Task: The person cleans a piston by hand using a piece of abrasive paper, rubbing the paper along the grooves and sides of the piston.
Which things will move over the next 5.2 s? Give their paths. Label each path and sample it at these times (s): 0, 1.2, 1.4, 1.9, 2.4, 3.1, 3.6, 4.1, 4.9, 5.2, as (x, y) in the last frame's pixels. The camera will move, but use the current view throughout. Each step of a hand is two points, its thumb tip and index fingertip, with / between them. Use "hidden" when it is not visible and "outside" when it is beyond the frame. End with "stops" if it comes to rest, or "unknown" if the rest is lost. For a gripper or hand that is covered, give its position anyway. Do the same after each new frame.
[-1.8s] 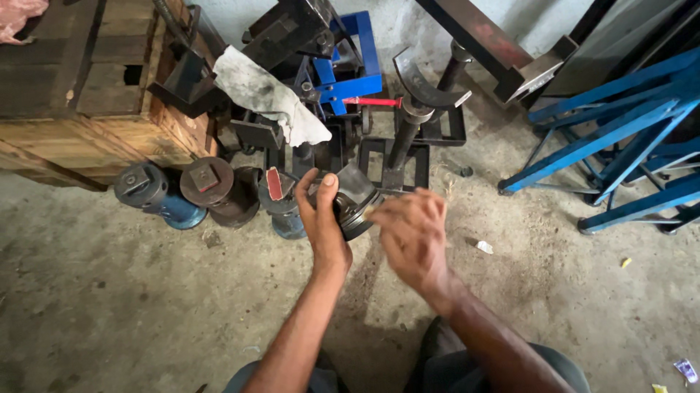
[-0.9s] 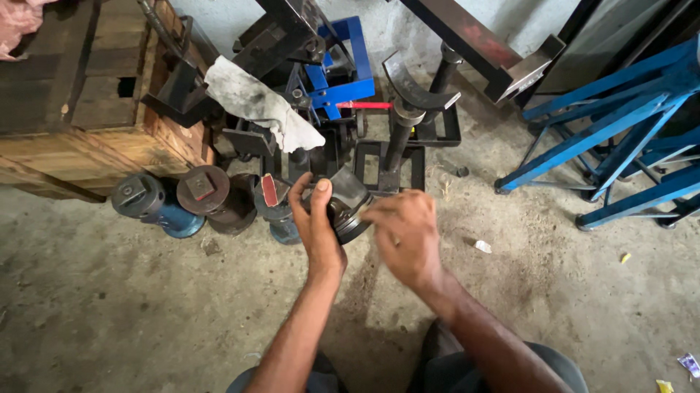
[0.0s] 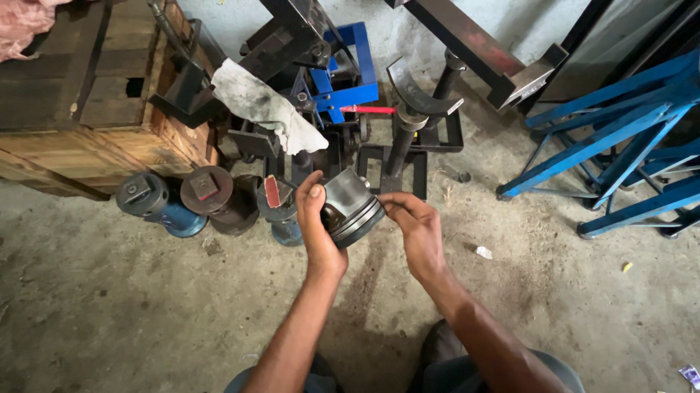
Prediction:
small piece of abrasive paper: (383, 204) (373, 201) (369, 210) (369, 212) (373, 202) (367, 207) (374, 205) (365, 209) (373, 200) (373, 201)
left hand: (316, 191)/(319, 172) (328, 188)/(310, 174) stops
right hand: (389, 206)/(378, 196) (392, 209)/(376, 205) (384, 211)/(371, 214) (384, 209)/(370, 212) (390, 205)/(375, 205) (381, 210)/(367, 207) (388, 202)/(373, 203) (378, 213)/(364, 211) (389, 209)/(377, 204) (390, 211)/(377, 207)

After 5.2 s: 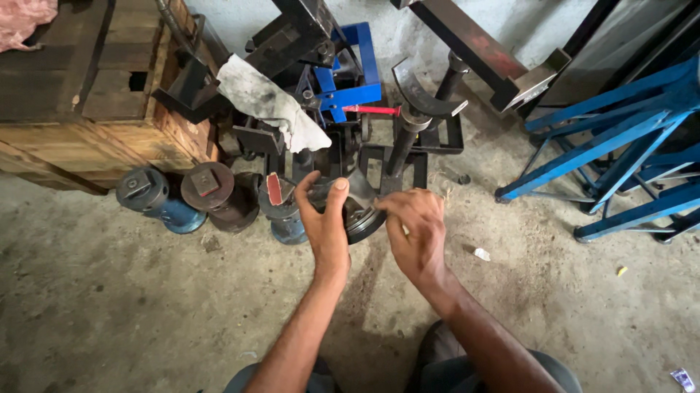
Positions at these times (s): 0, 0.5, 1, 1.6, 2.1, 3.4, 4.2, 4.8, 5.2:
small piece of abrasive paper: (377, 202) (398, 190) (382, 208) (380, 201) (378, 202) (371, 211) (379, 208) (376, 205) (380, 199)
left hand: (337, 185)/(319, 174) (318, 189)/(326, 167) (317, 186)/(317, 168) (310, 187)/(305, 175) (313, 185)/(306, 176) (314, 185)/(309, 176) (321, 186)/(306, 172) (315, 183)/(310, 174) (310, 184)/(310, 171)
right hand: (395, 212)/(382, 208) (421, 191)/(409, 182) (394, 209)/(381, 210) (392, 213)/(383, 203) (393, 211)/(382, 206) (389, 212)/(372, 212) (394, 213)/(381, 210) (391, 210)/(379, 207) (394, 208)/(383, 200)

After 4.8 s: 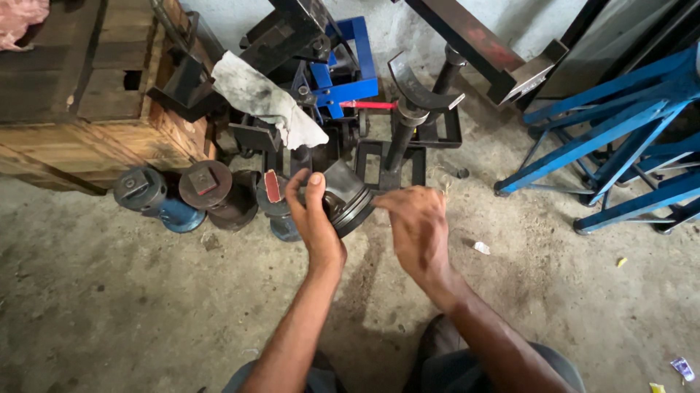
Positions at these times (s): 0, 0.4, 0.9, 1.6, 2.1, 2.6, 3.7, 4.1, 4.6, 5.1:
small piece of abrasive paper: (374, 200) (378, 193) (383, 198) (381, 197) (380, 199) (382, 204) (388, 194) (382, 199) (397, 192) (379, 200)
left hand: (312, 179)/(307, 171) (307, 180)/(308, 168) (303, 184)/(313, 159) (289, 184)/(314, 168) (320, 179)/(325, 174) (322, 183)/(311, 173) (304, 184)/(316, 176) (306, 185)/(321, 177) stops
right hand: (389, 204)/(377, 201) (392, 203)/(381, 194) (391, 204)/(383, 195) (392, 206)/(382, 195) (389, 207)/(382, 198) (379, 212)/(377, 198) (402, 194)/(390, 190) (387, 207)/(384, 198) (410, 192)/(404, 188) (385, 208)/(379, 198)

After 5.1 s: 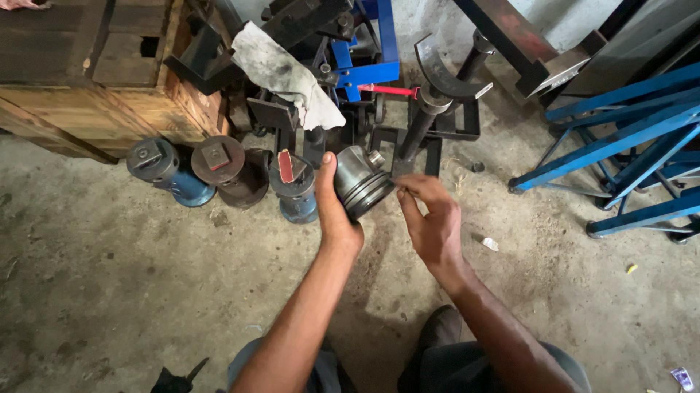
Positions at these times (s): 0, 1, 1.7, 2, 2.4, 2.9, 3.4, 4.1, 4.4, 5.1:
left hand: (325, 160)/(338, 157) (317, 165)/(333, 160) (328, 157)/(331, 151) (327, 157)/(326, 146) (328, 162)/(320, 139) (320, 160)/(323, 141) (321, 160)/(328, 145) (318, 160)/(327, 150) (317, 160)/(327, 151) (311, 161)/(323, 154)
right hand: (403, 192)/(399, 180) (398, 188)/(395, 182) (398, 187)/(397, 178) (400, 193)/(395, 186) (404, 203)/(396, 197) (405, 182)/(400, 175) (404, 188)/(401, 179) (403, 190)/(399, 179) (398, 194)/(391, 189) (402, 189)/(396, 181)

